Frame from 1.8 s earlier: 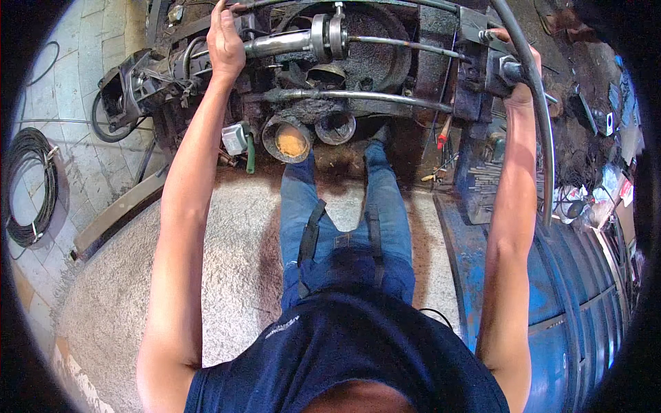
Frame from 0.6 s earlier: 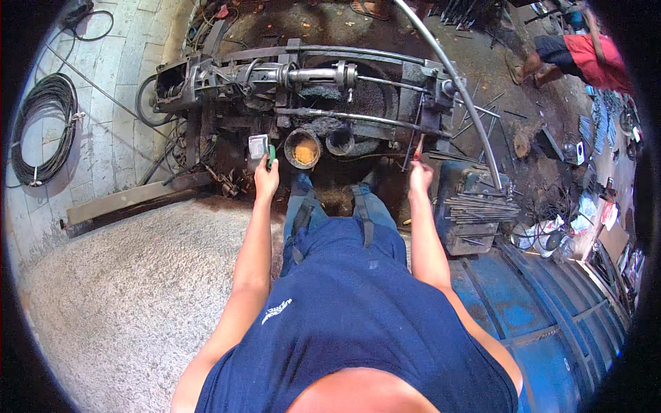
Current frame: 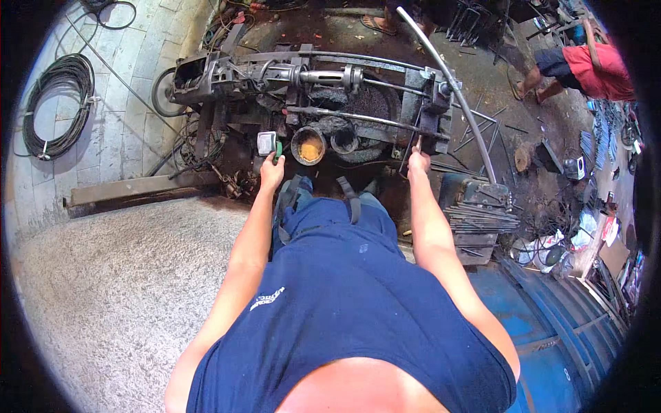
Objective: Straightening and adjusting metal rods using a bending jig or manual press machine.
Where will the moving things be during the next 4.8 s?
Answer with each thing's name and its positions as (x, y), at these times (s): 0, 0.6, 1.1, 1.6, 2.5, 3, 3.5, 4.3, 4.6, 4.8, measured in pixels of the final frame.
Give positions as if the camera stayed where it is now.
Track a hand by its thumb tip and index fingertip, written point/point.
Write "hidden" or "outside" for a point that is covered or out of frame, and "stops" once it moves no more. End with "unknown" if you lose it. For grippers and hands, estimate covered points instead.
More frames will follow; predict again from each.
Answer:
wooden-handled brush: (418, 144) (422, 155) (387, 116) (368, 108) (422, 153) (416, 154) (404, 151) (397, 146) stops
right hand: (414, 147)/(414, 152) (421, 167)/(423, 169) (390, 134)/(392, 134) (370, 128)/(376, 129) (426, 166)/(423, 167) (419, 165)/(415, 169) (407, 168)/(404, 173) (401, 163)/(397, 168) stops

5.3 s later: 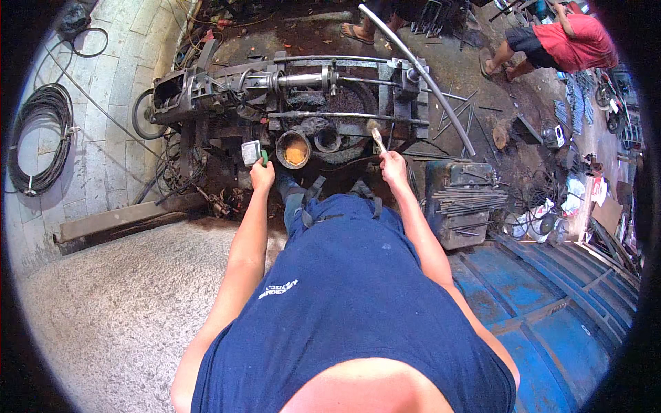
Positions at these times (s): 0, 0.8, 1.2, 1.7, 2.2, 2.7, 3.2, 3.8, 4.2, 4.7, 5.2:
wooden-handled brush: (377, 136) (360, 114) (348, 97) (374, 131) (379, 133) (378, 134) (377, 134) (375, 133) (373, 134) stops
right hand: (383, 154)/(380, 161) (367, 128)/(368, 131) (349, 112)/(355, 116) (381, 149)/(381, 152) (384, 152)/(383, 156) (384, 152)/(381, 156) (383, 153)/(381, 157) (382, 152)/(379, 157) (380, 152)/(377, 157) stops

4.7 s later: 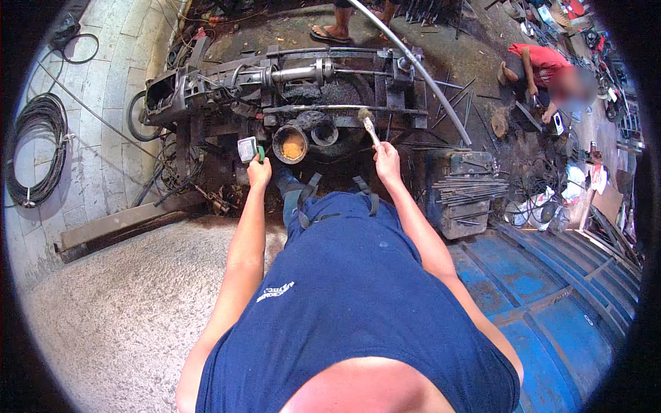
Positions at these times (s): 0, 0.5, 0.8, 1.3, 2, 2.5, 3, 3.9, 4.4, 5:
wooden-handled brush: (370, 126) (366, 125) (362, 124) (360, 124) (358, 125) (352, 109) (348, 110) (355, 119) stops
right hand: (377, 144)/(375, 148) (375, 144)/(371, 147) (370, 142)/(369, 146) (369, 142)/(367, 146) (367, 144)/(365, 148) (358, 123)/(361, 125) (351, 121)/(357, 123) (362, 133)/(363, 135) stops

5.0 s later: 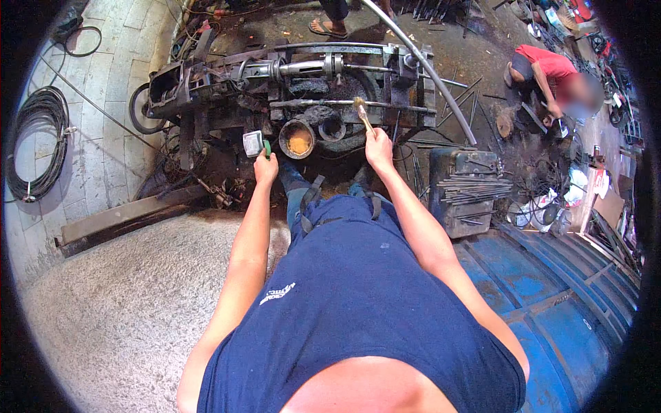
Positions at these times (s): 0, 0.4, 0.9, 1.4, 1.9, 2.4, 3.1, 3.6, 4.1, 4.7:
wooden-handled brush: (364, 115) (363, 114) (362, 113) (363, 112) (364, 111) (352, 88) (364, 109) (371, 112) (371, 103) (370, 97)
right hand: (370, 130)/(371, 133) (370, 130)/(371, 133) (369, 129)/(370, 132) (371, 129)/(372, 131) (371, 127)/(372, 129) (356, 102)/(359, 107) (370, 125)/(371, 130) (377, 129)/(377, 131) (378, 117)/(379, 116) (377, 111)/(378, 108)

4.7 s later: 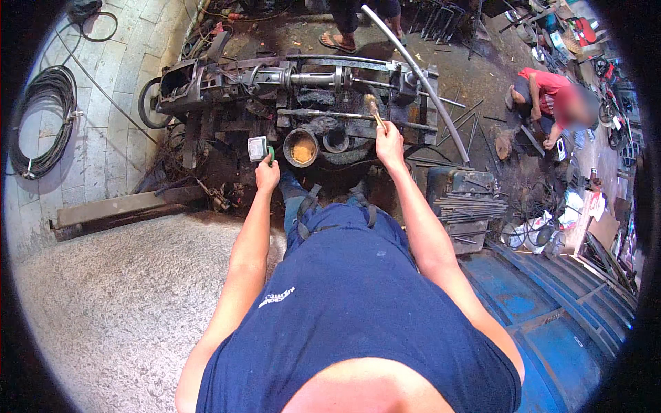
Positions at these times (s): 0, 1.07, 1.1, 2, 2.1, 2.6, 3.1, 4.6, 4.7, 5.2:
wooden-handled brush: (375, 112) (372, 108) (372, 108) (370, 112) (370, 112) (367, 109) (359, 117) (361, 113) (362, 109) (366, 87)
right hand: (381, 126)/(382, 123) (377, 123)/(380, 120) (377, 122)/(380, 120) (374, 126)/(377, 123) (374, 126)/(377, 124) (373, 122)/(375, 120) (366, 129)/(368, 127) (367, 127)/(370, 124) (368, 123)/(370, 122) (369, 100)/(372, 99)

